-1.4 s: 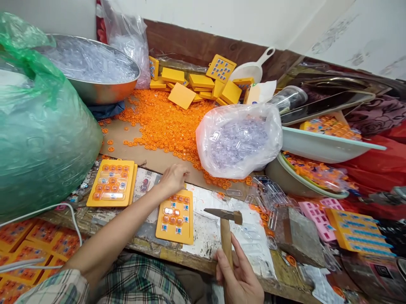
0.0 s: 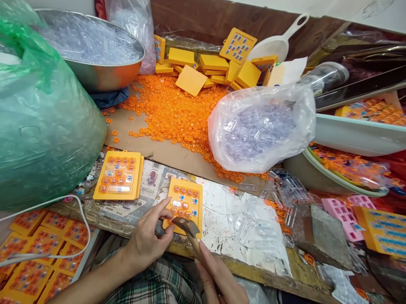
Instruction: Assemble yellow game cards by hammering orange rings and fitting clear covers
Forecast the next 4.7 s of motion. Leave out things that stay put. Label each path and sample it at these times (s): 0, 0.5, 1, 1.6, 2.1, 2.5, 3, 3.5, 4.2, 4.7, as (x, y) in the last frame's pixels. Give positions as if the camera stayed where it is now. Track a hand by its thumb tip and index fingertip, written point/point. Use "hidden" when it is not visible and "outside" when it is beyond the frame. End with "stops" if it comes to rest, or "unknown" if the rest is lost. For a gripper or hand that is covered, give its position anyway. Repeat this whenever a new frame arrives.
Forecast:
wooden-handled hammer: (195, 246) (208, 246) (300, 282) (300, 286) (241, 233) (205, 217) (211, 219) (221, 218) (247, 229) (249, 231)
left hand: (167, 222)/(168, 197) (173, 220)/(172, 198) (246, 206)/(252, 210) (273, 222)/(279, 225) (232, 227)/(233, 220) (184, 240)/(199, 230) (177, 195)/(182, 181) (185, 197)/(191, 182) (212, 183)/(217, 179) (205, 172)/(208, 170)
right hand: (203, 268)/(203, 241) (212, 265)/(212, 241) (283, 271)/(310, 271) (279, 268)/(314, 278) (236, 227)/(243, 213) (195, 223)/(201, 206) (212, 237)/(213, 213) (218, 231)/(223, 213) (241, 231)/(251, 220) (243, 236)/(252, 222)

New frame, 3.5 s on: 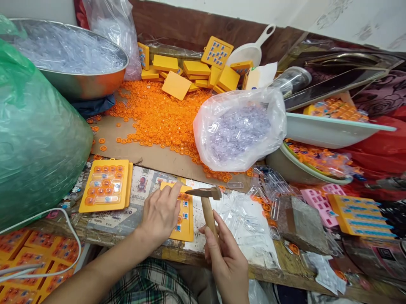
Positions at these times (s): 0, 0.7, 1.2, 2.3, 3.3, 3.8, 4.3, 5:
wooden-handled hammer: (209, 218) (239, 227) (244, 229) (218, 203) (219, 199) (216, 209) (213, 221) (221, 204)
left hand: (175, 200)/(179, 184) (199, 184)/(205, 179) (192, 174)/(195, 171) (166, 184)/(170, 180) (188, 158)/(192, 163) (183, 208)/(193, 196) (183, 205)/(192, 192) (173, 205)/(177, 194)
right hand: (207, 231)/(211, 212) (228, 228)/(238, 216) (230, 234)/(239, 219) (214, 212)/(216, 197) (214, 214)/(217, 196) unknown

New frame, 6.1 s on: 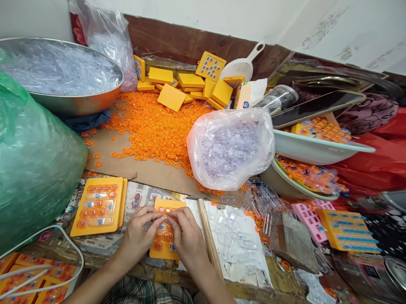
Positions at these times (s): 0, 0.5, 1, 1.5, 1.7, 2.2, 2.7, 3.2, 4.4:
yellow game card with orange rings: (167, 230) (168, 229) (169, 231) (170, 230) (170, 230) (169, 229) (169, 229) (175, 222) (167, 210)
clear plastic cover: (164, 216) (167, 216) (170, 213) (170, 212) (170, 212) (170, 212) (170, 212) (174, 207) (165, 194)
clear plastic cover: hidden hidden hidden hidden (176, 250) (169, 246) (170, 246) (173, 242) (172, 233)
left hand: (159, 217)/(164, 216) (165, 215)/(165, 217) (165, 213)/(164, 214) (154, 234)/(157, 221) (162, 255)/(170, 244) (161, 247)/(169, 245) (159, 247)/(170, 246) (162, 221)/(151, 201) (165, 203)/(160, 192)
right hand: (174, 217)/(167, 218) (176, 215)/(170, 221) (184, 215)/(178, 216) (201, 230)/(193, 224) (176, 249)/(171, 252) (180, 240)/(179, 247) (180, 240)/(179, 252) (185, 233)/(195, 213) (184, 213)/(184, 209)

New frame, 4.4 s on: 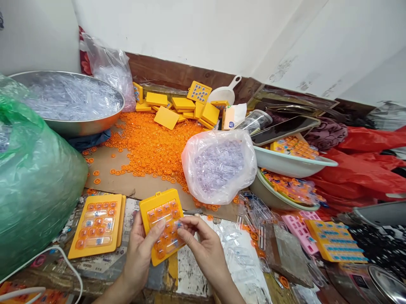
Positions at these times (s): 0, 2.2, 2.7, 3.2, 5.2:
yellow game card with orange rings: (164, 225) hidden hidden outside outside
stack of finished yellow game cards: (98, 225) hidden hidden outside outside

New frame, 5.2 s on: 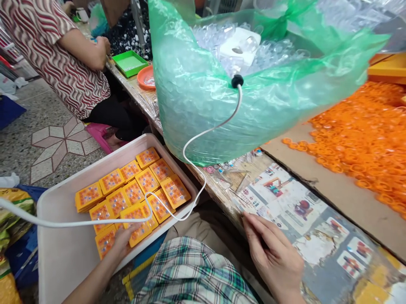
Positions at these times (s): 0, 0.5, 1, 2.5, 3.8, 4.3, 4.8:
yellow game card with blue squares: hidden hidden hidden hidden (339, 249) (329, 256) (330, 241)
right hand: (246, 224)/(242, 216) (247, 227)/(241, 216) (305, 261)/(284, 244) unknown

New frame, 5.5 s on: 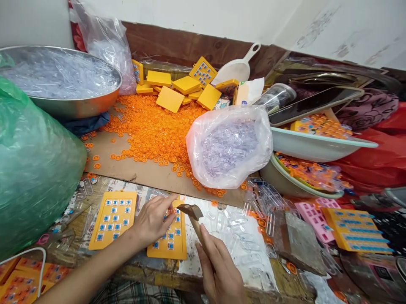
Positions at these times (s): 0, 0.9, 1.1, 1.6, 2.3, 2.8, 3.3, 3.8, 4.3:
wooden-handled hammer: (199, 231) (204, 230) (207, 233) (212, 236) (212, 236) (218, 236) (212, 231) (191, 227) (187, 229)
small orange ring: hidden hidden hidden (177, 196) (180, 206) (178, 211) (178, 211) hidden hidden
left hand: (173, 212)/(179, 195) (174, 183)/(179, 180) (177, 172)/(182, 173) (175, 190)/(179, 190) (179, 199)/(181, 190) (182, 181)/(187, 176) (182, 178)/(185, 182) (164, 209)/(169, 197) (164, 211)/(169, 193)
right hand: (201, 250)/(200, 224) (198, 239)/(204, 218) (200, 241)/(207, 222) (204, 245)/(212, 224) (207, 247)/(209, 223) (213, 246)/(218, 228) (208, 239)/(214, 222) (192, 243)/(191, 219) (192, 246)/(185, 222)

